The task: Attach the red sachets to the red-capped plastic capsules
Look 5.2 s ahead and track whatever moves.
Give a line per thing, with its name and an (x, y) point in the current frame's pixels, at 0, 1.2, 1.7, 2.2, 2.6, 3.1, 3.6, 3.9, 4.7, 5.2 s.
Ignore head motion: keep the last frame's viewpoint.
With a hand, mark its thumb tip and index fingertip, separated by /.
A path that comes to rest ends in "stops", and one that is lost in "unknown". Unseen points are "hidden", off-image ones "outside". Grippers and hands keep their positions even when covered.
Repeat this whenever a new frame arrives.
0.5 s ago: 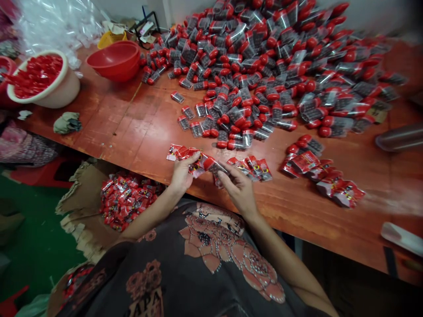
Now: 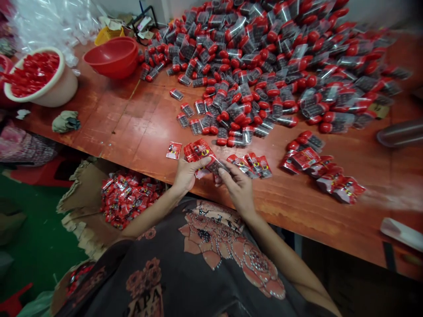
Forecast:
stack of red sachets: (195, 153) (194, 161) (194, 162) (193, 162) (197, 159) (198, 162) (182, 167) (194, 185) (185, 158) (195, 163)
red-capped plastic capsule: (213, 165) (216, 166) (216, 168) (216, 172) (221, 167) (220, 169) (247, 159) (249, 168) (238, 169) (227, 163)
left hand: (210, 158)/(201, 151) (204, 158)/(200, 156) (208, 164)/(202, 159) (209, 167)/(205, 154) (211, 164)/(205, 153) (211, 162)/(206, 159) (195, 161)/(188, 155) (202, 184)/(202, 182) (197, 158)/(192, 165) (209, 165)/(204, 170)
right hand: (220, 171)/(216, 159) (224, 173)/(222, 161) (222, 174)/(219, 163) (218, 179)/(219, 166) (221, 180)/(224, 172) (220, 181)/(219, 174) (249, 167)/(250, 155) (245, 175)/(245, 163) (223, 172)/(228, 167) (213, 167)/(220, 160)

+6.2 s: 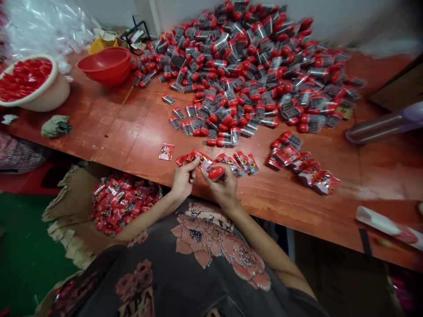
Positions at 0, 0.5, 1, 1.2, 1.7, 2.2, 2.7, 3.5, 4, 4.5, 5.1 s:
stack of red sachets: (187, 159) (183, 158) (185, 159) (184, 159) (189, 162) (188, 162) (190, 159) (186, 162) (193, 169) (200, 172) (140, 196)
red-capped plastic capsule: (216, 173) (210, 168) (210, 168) (209, 167) (208, 167) (207, 168) (204, 166) (205, 165) (210, 170) (211, 175) hidden
bunch of capsules in red sachets: (239, 164) (239, 164) (239, 164) (239, 164) (239, 164) (239, 164) (239, 164) (239, 164) (239, 164) (233, 165) (154, 182)
left hand: (198, 156)/(194, 165) (195, 156)/(190, 159) (197, 156)/(193, 162) (198, 158)/(194, 163) (207, 166)/(198, 170) (205, 165)/(197, 162) (210, 168)/(202, 159) (203, 164)/(194, 169) (210, 175)/(202, 178) (210, 178)/(199, 163) (149, 197)/(146, 184)
right hand: (205, 174)/(211, 167) (210, 170)/(209, 156) (208, 172)/(212, 152) (209, 174)/(212, 153) (206, 176)/(207, 157) (206, 177)/(206, 160) (204, 179)/(209, 164) (210, 175)/(208, 163) (213, 177)/(216, 174) (226, 174)/(234, 153) (157, 194)/(149, 179)

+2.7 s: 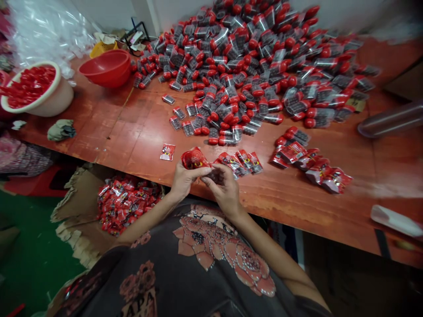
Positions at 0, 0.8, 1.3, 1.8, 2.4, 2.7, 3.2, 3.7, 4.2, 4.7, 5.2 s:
stack of red sachets: (190, 159) (186, 162) (194, 169) (202, 172) (143, 197) (90, 222) (172, 164) (191, 155) (187, 155) (187, 151) (188, 151)
red-capped plastic capsule: (205, 166) (206, 165) (211, 169) (213, 174) hidden hidden hidden hidden hidden hidden hidden
bunch of capsules in red sachets: (240, 163) (240, 163) (240, 163) (235, 164) (154, 184) hidden hidden hidden hidden hidden hidden
red-capped plastic capsule: (214, 141) (214, 141) (214, 141) (214, 141) (214, 141) (214, 141) (214, 141) (214, 141) (214, 141) (213, 140) (209, 150)
left hand: (211, 168)/(202, 159) (203, 164)/(195, 169) (212, 174)/(203, 178) (211, 178)/(201, 163) (151, 198)/(148, 185) (100, 210)/(99, 207) (179, 161)/(179, 158) (199, 152)/(197, 150) (195, 149)/(192, 146) (190, 144)/(189, 145) (191, 140)/(189, 143)
right hand: (205, 179)/(210, 163) (211, 175)/(209, 162) (214, 177)/(218, 174) (228, 173)/(236, 151) (159, 195)/(151, 180) (129, 195)/(120, 189) (183, 167)/(185, 160) (206, 154)/(205, 147) (200, 151)/(196, 145) (213, 139)/(206, 136) (207, 155)/(206, 143)

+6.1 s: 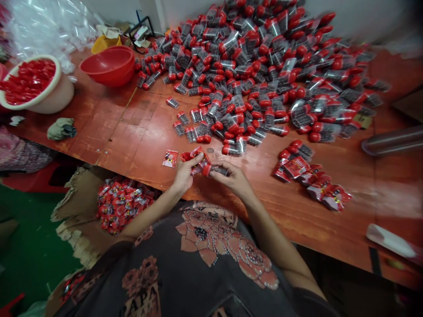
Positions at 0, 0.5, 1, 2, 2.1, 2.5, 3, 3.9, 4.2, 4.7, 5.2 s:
stack of red sachets: (193, 159) (193, 161) (193, 160) (198, 161) (197, 160) (197, 158) (205, 173) (201, 170) stops
red-capped plastic capsule: (217, 170) (217, 172) (215, 166) (215, 164) (216, 165) (214, 169) (220, 175) (215, 172) (229, 183) hidden hidden
red-capped plastic capsule: (241, 144) (241, 144) (241, 144) (241, 144) (241, 144) (241, 144) (241, 144) (241, 144) (241, 145) (218, 176) (222, 178)
left hand: (203, 154)/(199, 154) (205, 156)/(201, 156) (210, 163)/(204, 158) (214, 169)/(210, 163) (214, 167)/(208, 162) (216, 166)/(208, 163) (222, 178)/(213, 179) (211, 168)/(207, 164) (205, 161)/(202, 161) (209, 162)/(204, 161) (217, 175)/(209, 163)
right hand: (211, 173)/(210, 167) (214, 174)/(212, 167) (214, 171)/(214, 160) (218, 172)/(218, 159) (218, 173)/(219, 160) (214, 178)/(216, 161) (219, 184)/(221, 174) (223, 163)/(219, 155) (240, 147)/(246, 137) (219, 183)/(218, 168) (222, 184)/(221, 168)

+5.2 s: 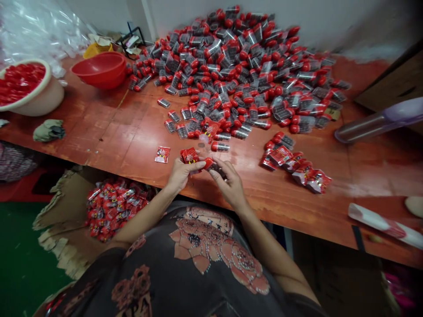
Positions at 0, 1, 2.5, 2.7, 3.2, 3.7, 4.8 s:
stack of red sachets: (190, 158) (185, 147) (188, 160) (188, 160) (194, 161) (185, 161) (196, 163)
left hand: (206, 162)/(199, 153) (195, 148)/(190, 148) (203, 157)/(196, 160) (204, 160)/(197, 163) (211, 169)/(203, 163) (199, 158)/(194, 161) (213, 172)/(205, 165)
right hand: (212, 171)/(210, 156) (214, 170)/(214, 162) (213, 175)/(215, 164) (213, 176)/(216, 164) (212, 178)/(214, 160) (214, 178)/(216, 166) (210, 180)/(215, 160)

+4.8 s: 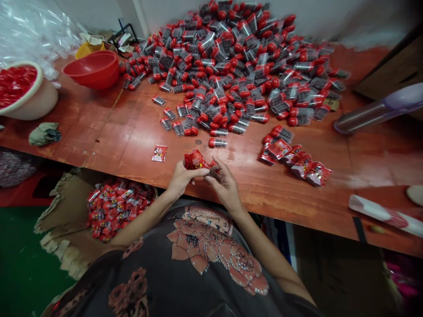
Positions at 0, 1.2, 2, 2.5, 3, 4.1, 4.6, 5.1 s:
stack of red sachets: (192, 160) (191, 159) (193, 162) (167, 158) (158, 158) (179, 161) (179, 162) (173, 162)
red-capped plastic capsule: (208, 166) (210, 166) (213, 164) (229, 163) stops
red-capped plastic capsule: (218, 143) (218, 143) (218, 143) (218, 143) (218, 143) (203, 153) (199, 158) (197, 161)
left hand: (209, 168)/(202, 162) (207, 165)/(196, 151) (206, 163)/(201, 155) (173, 156)/(170, 151) (162, 153)/(160, 149) (180, 153)/(178, 153) (181, 152)/(180, 152) (178, 151)/(176, 152)
right hand: (207, 177)/(212, 157) (207, 175)/(210, 160) (217, 170)/(218, 167) (195, 155)/(192, 154) unknown

